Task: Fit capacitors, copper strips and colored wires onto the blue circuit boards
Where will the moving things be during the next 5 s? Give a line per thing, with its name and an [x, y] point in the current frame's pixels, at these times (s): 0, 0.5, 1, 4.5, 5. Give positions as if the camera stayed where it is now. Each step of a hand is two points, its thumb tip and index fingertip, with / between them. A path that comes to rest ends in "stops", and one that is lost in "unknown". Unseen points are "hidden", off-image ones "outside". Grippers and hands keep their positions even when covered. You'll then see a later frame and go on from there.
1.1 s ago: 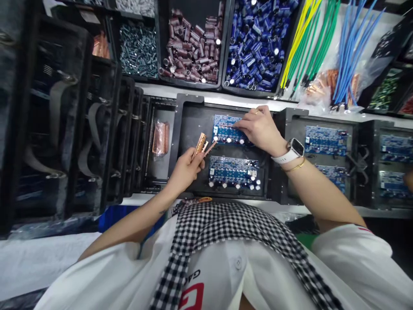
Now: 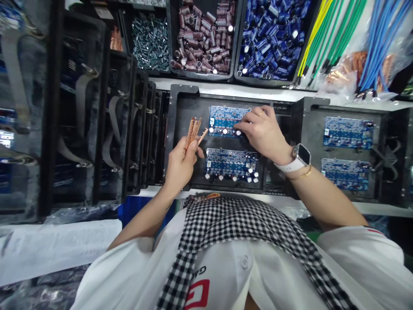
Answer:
bunch of copper strips: [193, 133] [185, 142] [193, 155] outside outside
single copper strip: [214, 149] [218, 156] [210, 158] hidden hidden
blue and green wires: hidden hidden hidden [394, 6] outside
left hand: [199, 140]/[201, 141] [192, 148]/[194, 147] [198, 160]/[199, 163] [352, 3]/[342, 16] outside/[361, 1]
right hand: [240, 128]/[231, 130] [228, 159]/[219, 159] [219, 164]/[214, 162] [364, 55]/[358, 57] [400, 21]/[390, 35]

